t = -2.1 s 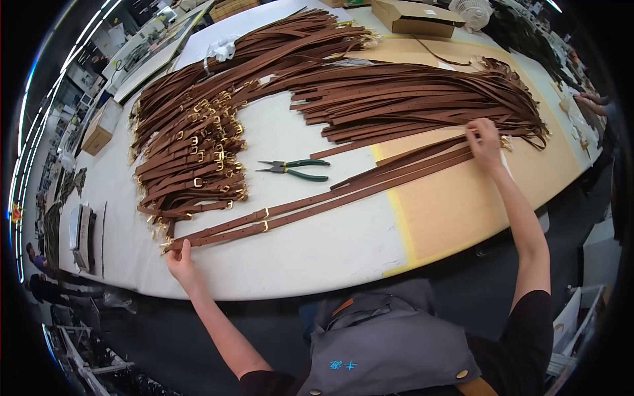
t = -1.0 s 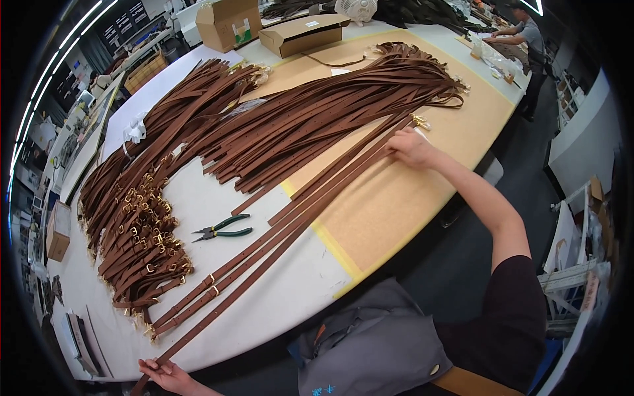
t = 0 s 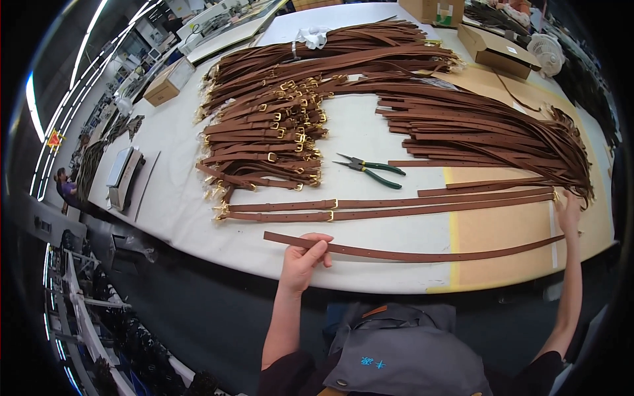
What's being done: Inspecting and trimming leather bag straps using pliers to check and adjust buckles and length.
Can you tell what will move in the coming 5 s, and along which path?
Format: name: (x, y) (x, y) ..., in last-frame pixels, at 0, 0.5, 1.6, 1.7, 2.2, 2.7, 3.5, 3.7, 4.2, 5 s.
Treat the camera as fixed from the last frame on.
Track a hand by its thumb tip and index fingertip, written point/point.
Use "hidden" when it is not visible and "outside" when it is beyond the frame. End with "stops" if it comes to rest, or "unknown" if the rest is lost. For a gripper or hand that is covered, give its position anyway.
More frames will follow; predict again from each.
long brown leather strap with holes and clasp: (436, 257) (453, 256) (461, 259) (463, 260) (468, 259) (473, 263) (488, 249) (521, 239) stops
short brown leather strap with gold buckle: (224, 178) (224, 178) (249, 242) (275, 237) (307, 237) (334, 247) (386, 260) (394, 260) (391, 262) (389, 265)
left hand: (321, 241)/(328, 239) (283, 211)/(283, 203) (283, 207)/(285, 189) (312, 217)/(317, 201) (340, 236)/(348, 212) (373, 260)/(379, 237) (442, 262)/(447, 244) (450, 266)/(456, 248) stops
right hand: (561, 200)/(564, 193) (349, 241)/(348, 242) (364, 232)/(362, 236) (368, 233)/(365, 236) (388, 237)/(383, 240) (384, 250)/(378, 245) (537, 219)/(522, 205) (495, 248)/(490, 233) (501, 251)/(497, 239) (480, 259)/(481, 240)

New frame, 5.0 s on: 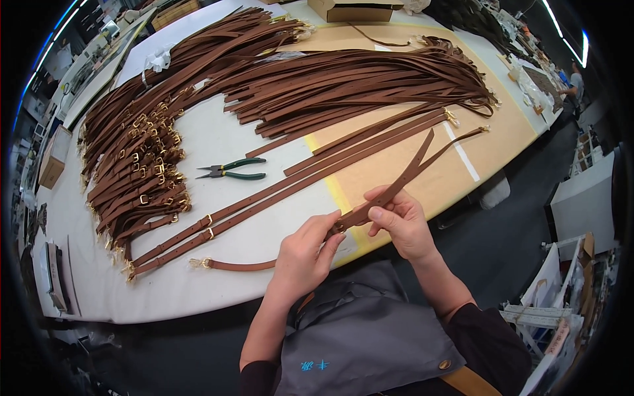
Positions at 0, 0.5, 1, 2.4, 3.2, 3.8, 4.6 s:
long brown leather strap with holes and clasp: (411, 176) (396, 183) (378, 192) (391, 197) (373, 198) (373, 195) (370, 191)
left hand: (340, 235)/(338, 213) (346, 237)/(344, 214) (327, 240)/(320, 225) (335, 259)/(330, 252) (332, 255)/(326, 247) (336, 255)/(330, 244) (322, 256)/(324, 243)
right hand: (372, 212)/(365, 193) (367, 223)/(363, 204) (335, 246)/(316, 227) (311, 251)/(316, 247) (354, 257)/(364, 251) (340, 242)/(349, 241) (343, 244)/(352, 243)

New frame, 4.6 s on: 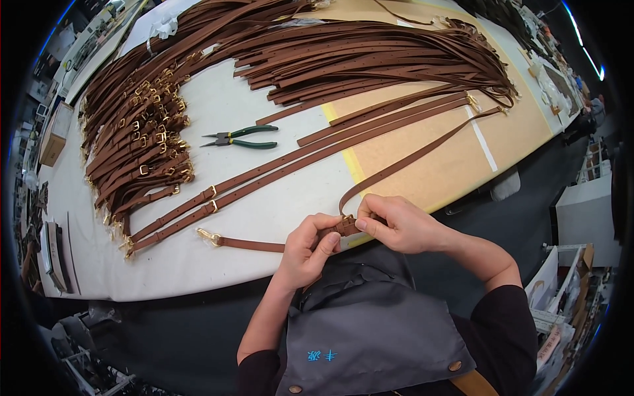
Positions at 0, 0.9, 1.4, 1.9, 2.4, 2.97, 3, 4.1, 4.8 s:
left hand: (335, 236)/(338, 222) (337, 235)/(340, 219) (338, 236)/(342, 220) (339, 237)/(343, 223) (335, 238)/(340, 226) (335, 239)/(338, 222) (336, 240)/(338, 223) (343, 249)/(341, 224) (341, 243)/(340, 204)
right hand: (360, 225)/(368, 224) (355, 224)/(358, 223) (357, 227)/(358, 223) (356, 227)/(356, 224) (355, 229)/(356, 225) (353, 234)/(355, 230) (353, 234)/(356, 230) (355, 233)/(360, 225) (354, 227)/(356, 221)

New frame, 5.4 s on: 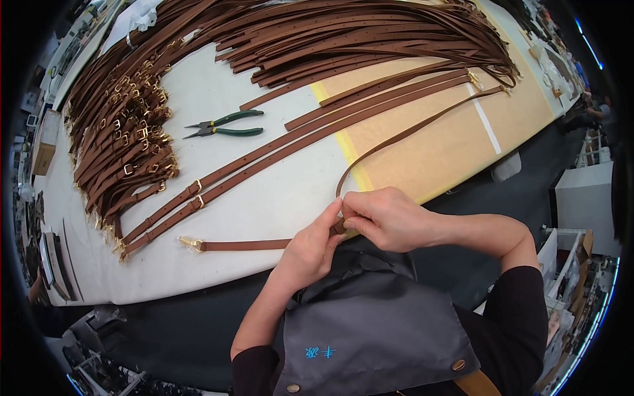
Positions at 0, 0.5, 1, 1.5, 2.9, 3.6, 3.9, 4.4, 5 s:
long brown leather strap with holes and clasp: (385, 144) (388, 145) (380, 150) (376, 147) (382, 146) (411, 160) (410, 162) (432, 154) (413, 178)
short brown leather strap with gold buckle: (272, 245) (272, 243) (268, 246) (267, 244) (273, 237) (276, 225) (277, 230) (286, 223) (299, 234)
left hand: (337, 236)/(340, 198) (337, 238)/(340, 202) (341, 238)/(334, 226) (341, 240)/(334, 227) (284, 244)/(280, 248) (245, 248)/(229, 235) (314, 241)/(315, 216) (271, 236)/(271, 224) (276, 244)/(272, 229)
right hand: (350, 224)/(355, 219) (347, 228)/(354, 224) (349, 224)/(353, 227) (350, 229)/(355, 228) (333, 241)/(332, 227) (355, 220)/(351, 205) (356, 223)/(351, 214) (377, 198)/(375, 195) (293, 250)/(290, 239)

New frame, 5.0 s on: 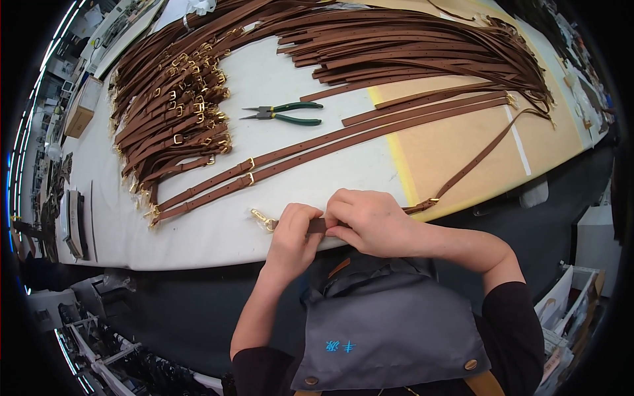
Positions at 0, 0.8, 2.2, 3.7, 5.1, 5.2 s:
long brown leather strap with holes and clasp: (451, 183) (450, 178) (448, 165) stops
short brown leather strap with gold buckle: (342, 223) (342, 225) (344, 224) (345, 237) stops
left hand: (316, 230)/(317, 215) (328, 234)/(319, 214) (339, 234)/(333, 223) (335, 240)/(338, 211) (337, 239)/(341, 221) (336, 240)/(340, 221)
right hand: (334, 236)/(334, 225) (350, 215)/(354, 210) (356, 221)/(362, 219) (353, 238)/(361, 231) (353, 243)/(366, 232) (356, 241)/(369, 233)

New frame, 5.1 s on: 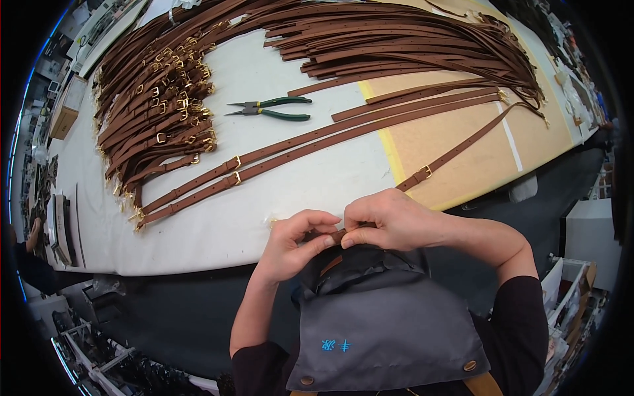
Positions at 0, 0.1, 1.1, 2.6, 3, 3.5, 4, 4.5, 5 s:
long brown leather strap with holes and clasp: (443, 160) (442, 162) (443, 171) (427, 175) (433, 188) (436, 193) (422, 181) (422, 197) (413, 185)
short brown leather strap with gold buckle: (342, 236) (342, 236) (341, 236) (320, 237) (323, 231) (320, 232) (311, 234) (310, 237) (299, 234)
left hand: (330, 239)/(334, 220) (329, 240)/(333, 220) (330, 242)/(330, 227) (308, 237)/(334, 209) (313, 223)/(344, 214) (314, 220)/(344, 224) (293, 222)/(322, 223) (314, 225)/(338, 236) (268, 218)/(302, 218)
right hand: (347, 243)/(360, 232) (350, 241)/(363, 233) (351, 235)/(351, 227) (330, 237)/(317, 230) (328, 234)/(307, 213) (335, 236)/(321, 229) (319, 240)/(324, 234) (325, 244)/(315, 237) (317, 253)/(312, 225)

